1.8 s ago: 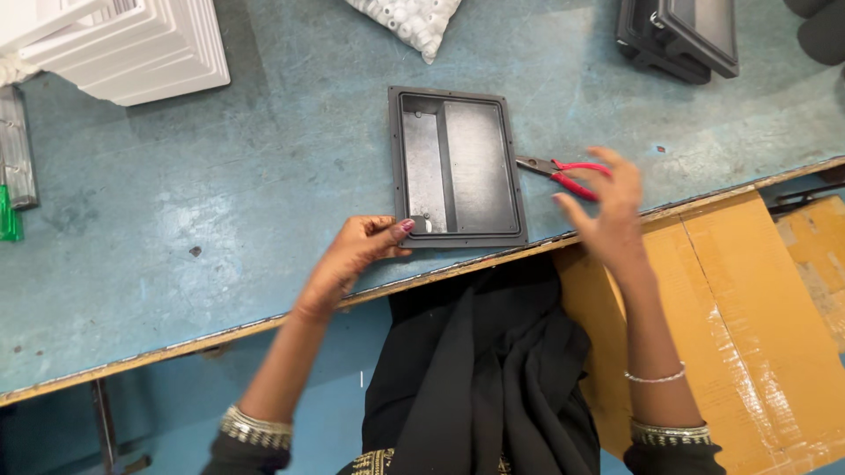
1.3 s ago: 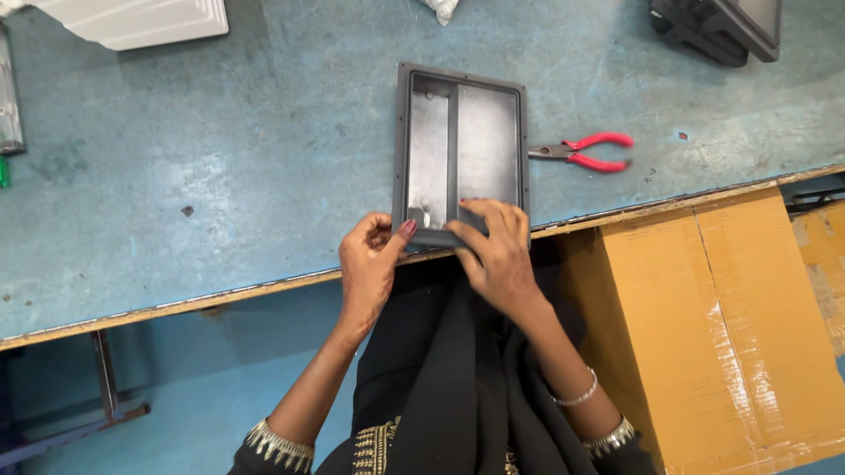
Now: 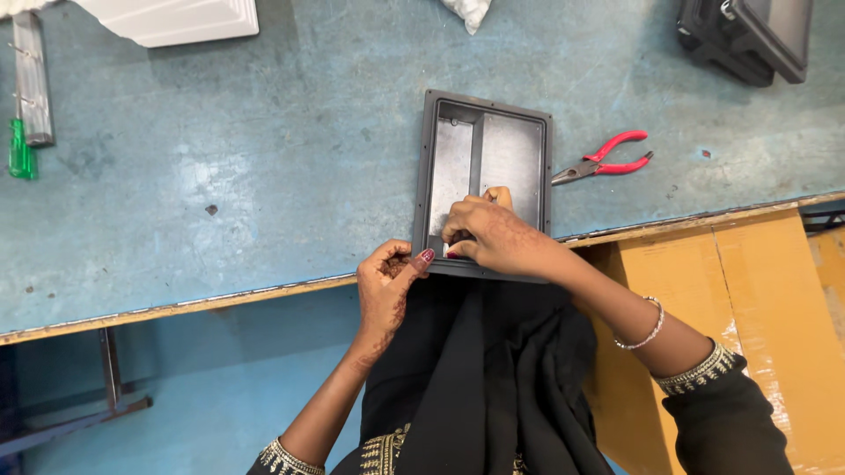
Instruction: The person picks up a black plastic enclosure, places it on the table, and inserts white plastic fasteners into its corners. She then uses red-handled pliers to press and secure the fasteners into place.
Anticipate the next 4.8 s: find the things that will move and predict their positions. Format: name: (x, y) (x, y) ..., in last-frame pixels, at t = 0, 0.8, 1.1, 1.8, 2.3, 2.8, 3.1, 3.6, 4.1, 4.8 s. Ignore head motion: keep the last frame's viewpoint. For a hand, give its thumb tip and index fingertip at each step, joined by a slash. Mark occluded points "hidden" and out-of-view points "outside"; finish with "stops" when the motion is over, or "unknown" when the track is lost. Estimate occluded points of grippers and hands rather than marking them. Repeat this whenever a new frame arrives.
red-handled pliers: (598, 162) (598, 162) (598, 162) (598, 162) (598, 162) (598, 162) (598, 162) (598, 162) (598, 162) (636, 214)
left hand: (428, 256)/(419, 258) (428, 257)/(418, 261) (429, 258)/(420, 262) (430, 259)/(420, 263) (431, 260)/(421, 263) (430, 261)/(419, 267) (430, 261)/(420, 265) (428, 257)/(419, 260) (427, 250)/(419, 243) (423, 220)/(417, 194)
right hand: (454, 256)/(451, 246) (448, 259)/(452, 248) (447, 250)/(452, 245) (451, 249)/(452, 244) (452, 261)/(452, 252) (453, 259)/(454, 251) (450, 261)/(450, 251) (449, 253)/(448, 242) (616, 175)/(620, 152) (693, 214)/(698, 211)

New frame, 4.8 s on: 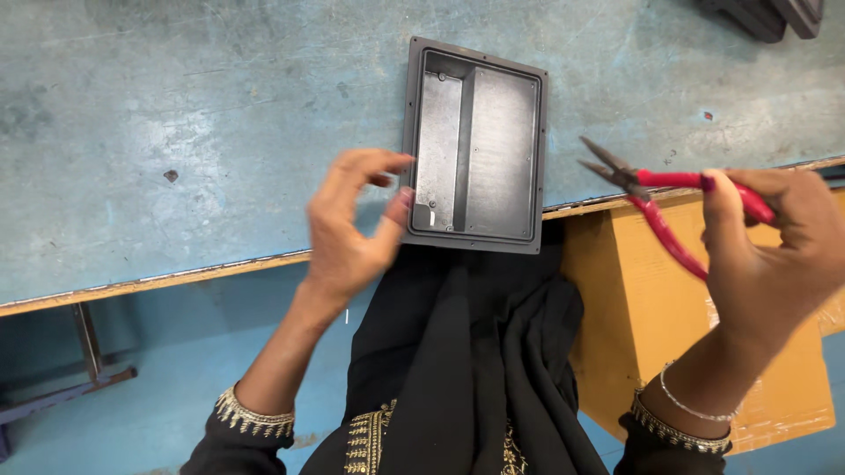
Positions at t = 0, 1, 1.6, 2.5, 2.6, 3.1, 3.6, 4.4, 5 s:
red-handled pliers: (654, 191) (480, 173) (470, 185) (479, 199) (478, 201) (471, 205) (468, 193) (477, 182) (479, 169)
left hand: (409, 191)/(403, 161) (472, 208)/(483, 183) (468, 219)/(472, 200) (438, 223)/(431, 189) (419, 217)/(404, 190) (421, 224)/(412, 220) stops
right hand: (716, 192)/(722, 188) (488, 93)/(497, 124) (469, 116)/(482, 129) (462, 239)/(507, 130) (471, 241)/(513, 135) (461, 237)/(499, 142) (458, 219)/(487, 122) (480, 186)/(501, 101) (487, 152)/(501, 78)

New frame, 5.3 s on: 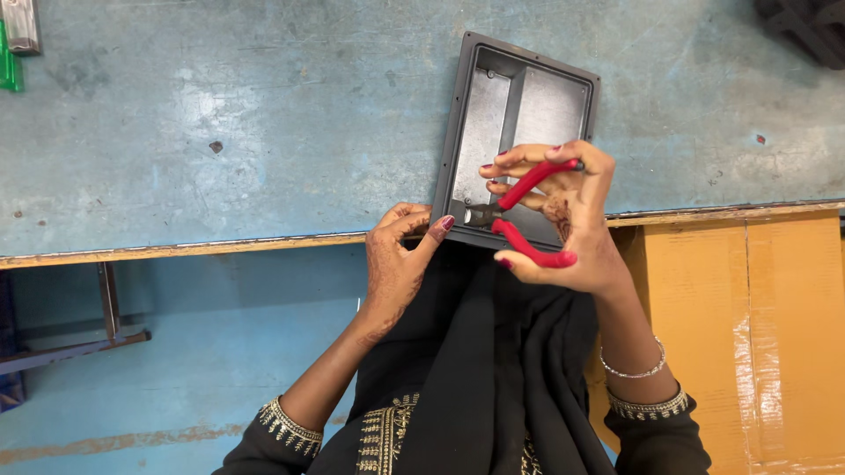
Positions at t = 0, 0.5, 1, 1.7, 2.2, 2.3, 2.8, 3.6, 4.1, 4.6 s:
red-handled pliers: (510, 215) (506, 177) (508, 150) (516, 189) (510, 145) (524, 136) (608, 105) (526, 74) stops
right hand: (498, 252)/(555, 152) (503, 180)/(529, 94) (522, 104)/(521, 70) (519, 187)/(558, 107) (530, 92)/(528, 70) (552, 82)/(557, 59) (698, 84)/(692, 82) (589, 70)/(568, 62) (549, 125)/(567, 79) (472, 228)/(473, 209)

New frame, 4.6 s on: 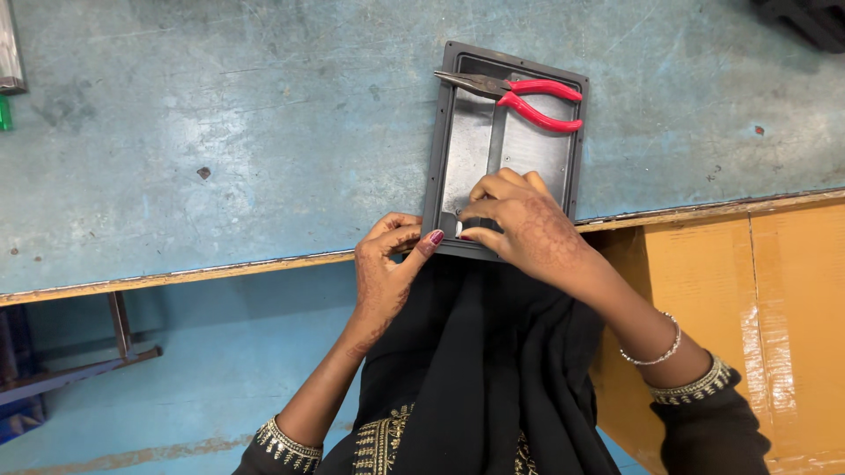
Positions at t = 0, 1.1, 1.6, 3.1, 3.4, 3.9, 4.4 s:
right hand: (465, 240)/(465, 221) (467, 224)/(464, 218) (468, 229)/(464, 218) (457, 216)/(454, 210) (456, 221)/(457, 217) (457, 221)/(453, 212) (454, 233)/(455, 223)

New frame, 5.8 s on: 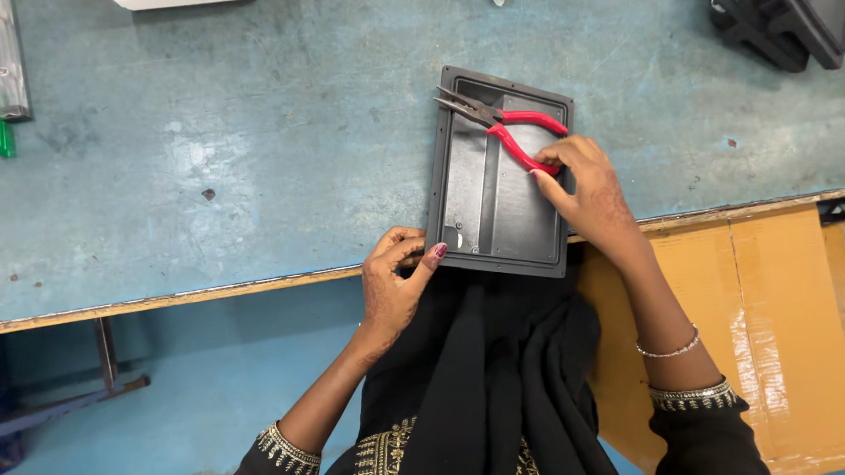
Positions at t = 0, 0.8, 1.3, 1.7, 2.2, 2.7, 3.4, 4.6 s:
red-handled pliers: (503, 125) (548, 187) (518, 211) (507, 220) (507, 227) (504, 228) (507, 243) (494, 245)
left hand: (442, 249)/(434, 245) (495, 207)/(492, 159) (535, 179)/(558, 166) (525, 194)/(547, 176) (522, 206)/(546, 183) (523, 206)/(545, 183) (434, 211)/(419, 187) (448, 246)/(440, 248)
right hand: (537, 177)/(544, 158) (608, 169)/(611, 168) (552, 241)/(571, 227) (537, 264)/(552, 245) (542, 274)/(554, 244) (543, 279)/(590, 175) (507, 264)/(552, 192) (514, 261)/(552, 191)

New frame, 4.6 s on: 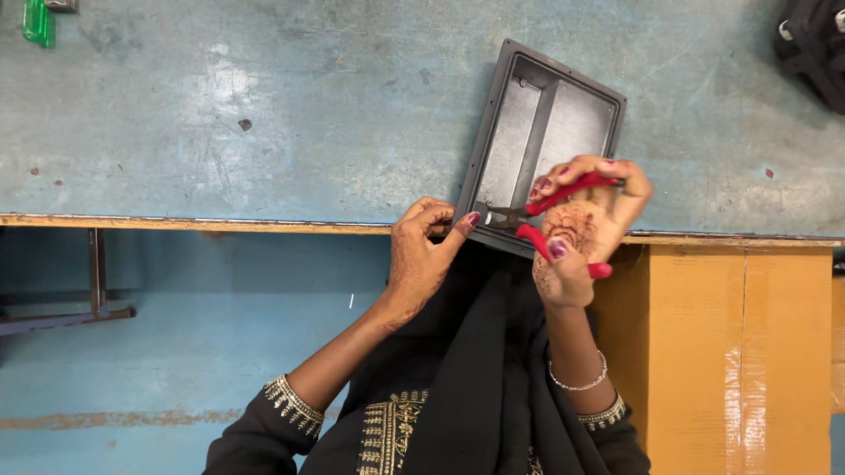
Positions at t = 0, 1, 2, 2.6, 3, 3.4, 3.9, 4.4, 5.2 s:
red-handled pliers: (532, 220) (543, 176) (537, 213) (527, 146) (549, 149) (591, 180) (560, 202) (548, 197) (550, 209)
left hand: (474, 218)/(463, 220) (475, 218)/(465, 219) (475, 219)/(465, 220) (473, 219)/(460, 221) (471, 222)/(458, 222) (476, 217)/(456, 198) (561, 189)/(565, 172) (559, 169)/(553, 171) (524, 182)/(517, 166)
right hand: (552, 239)/(603, 173) (587, 133)/(584, 94) (574, 208)/(603, 151) (554, 76)/(534, 69) (603, 88)/(594, 54) (669, 153)/(689, 93) (590, 211)/(641, 107) (573, 221)/(658, 119) (565, 229)/(603, 144)

